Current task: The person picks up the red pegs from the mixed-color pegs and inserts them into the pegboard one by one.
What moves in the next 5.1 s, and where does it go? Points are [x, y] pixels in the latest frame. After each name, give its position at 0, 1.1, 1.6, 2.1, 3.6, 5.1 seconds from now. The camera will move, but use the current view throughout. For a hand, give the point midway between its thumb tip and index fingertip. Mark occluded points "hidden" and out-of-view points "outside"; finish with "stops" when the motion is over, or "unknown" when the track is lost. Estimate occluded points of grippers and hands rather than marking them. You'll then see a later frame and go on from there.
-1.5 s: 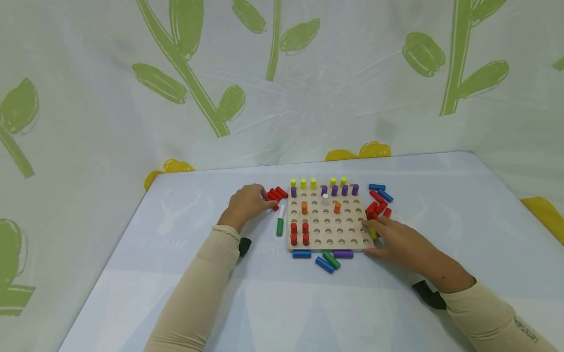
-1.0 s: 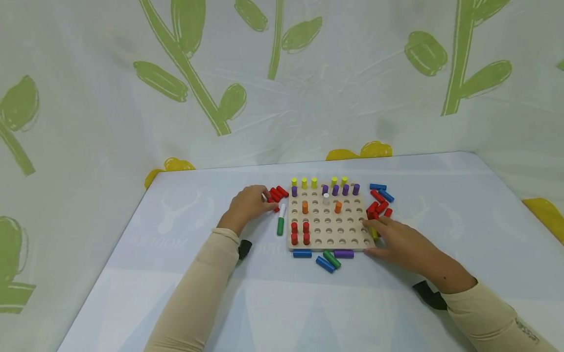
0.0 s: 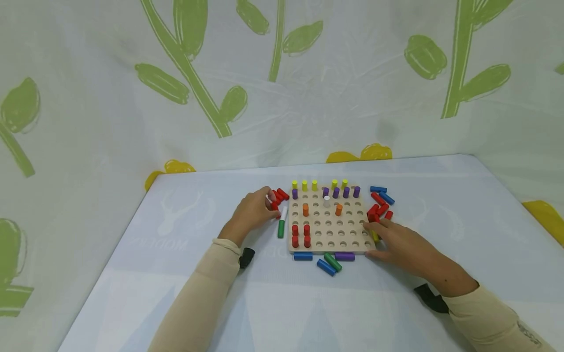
red wooden peg: [274, 205] [284, 201] [292, 203] [304, 208] [316, 225] [318, 230]
left hand: [275, 209] [285, 203] [293, 202] [306, 209] [319, 227] [301, 207]

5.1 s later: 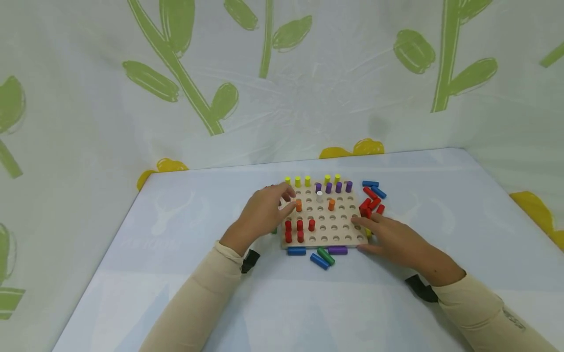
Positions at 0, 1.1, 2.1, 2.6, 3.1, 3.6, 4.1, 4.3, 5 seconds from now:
red wooden peg: [266, 194] [266, 194] [264, 194] [265, 196] [264, 186] [278, 193] [296, 204] [299, 209] [311, 231]
left hand: [294, 204] [266, 195] [265, 197] [265, 194] [269, 189] [278, 192] [293, 204] [299, 211] [312, 235]

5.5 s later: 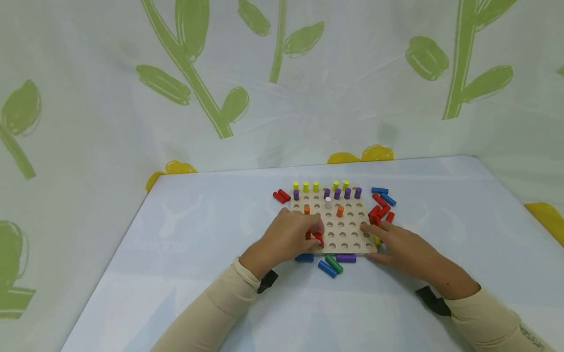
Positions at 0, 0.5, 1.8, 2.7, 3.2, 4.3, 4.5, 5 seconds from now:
left hand: [320, 244] [321, 245] [323, 237] [285, 195] [275, 195] [277, 199] stops

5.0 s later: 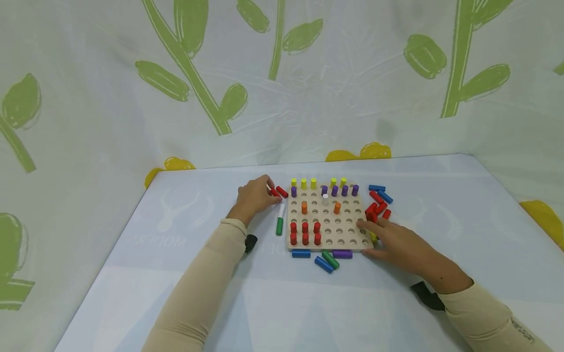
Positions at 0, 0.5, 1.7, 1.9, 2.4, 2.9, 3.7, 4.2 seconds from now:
red wooden peg: [275, 194] [277, 196] [294, 193] [301, 195] [317, 206] [325, 216] [327, 224] [327, 226]
left hand: [274, 196] [271, 194] [293, 190] [299, 192] [315, 204] [324, 215] [328, 223] [329, 225]

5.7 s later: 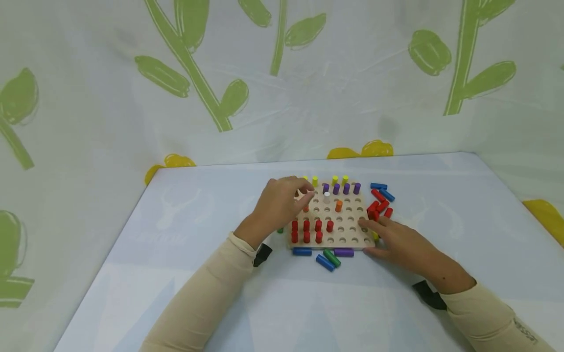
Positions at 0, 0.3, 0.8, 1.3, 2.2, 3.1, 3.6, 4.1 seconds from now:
left hand: [312, 195] [287, 179] [279, 183] [281, 189] [283, 190] [282, 185] [288, 188] [298, 193]

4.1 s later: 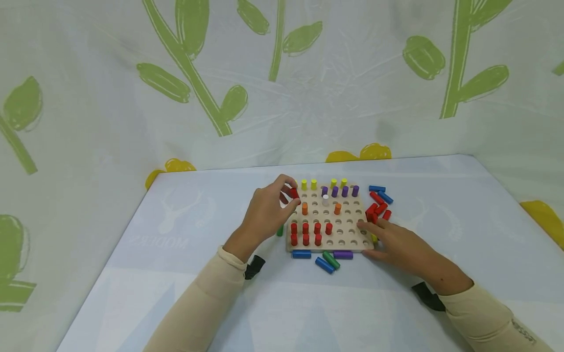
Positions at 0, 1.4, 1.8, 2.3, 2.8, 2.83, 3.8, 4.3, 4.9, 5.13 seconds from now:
red wooden peg: [293, 194] [326, 230] [328, 235] [328, 238] stops
left hand: [297, 196] [329, 235] [330, 239] [332, 241] [331, 241] [332, 241] [307, 206] [298, 222] [297, 231] [297, 232]
right hand: [360, 242] [360, 242] [360, 242] [360, 242] [360, 241] [360, 241] [360, 242] [360, 241] [368, 228] [373, 218]

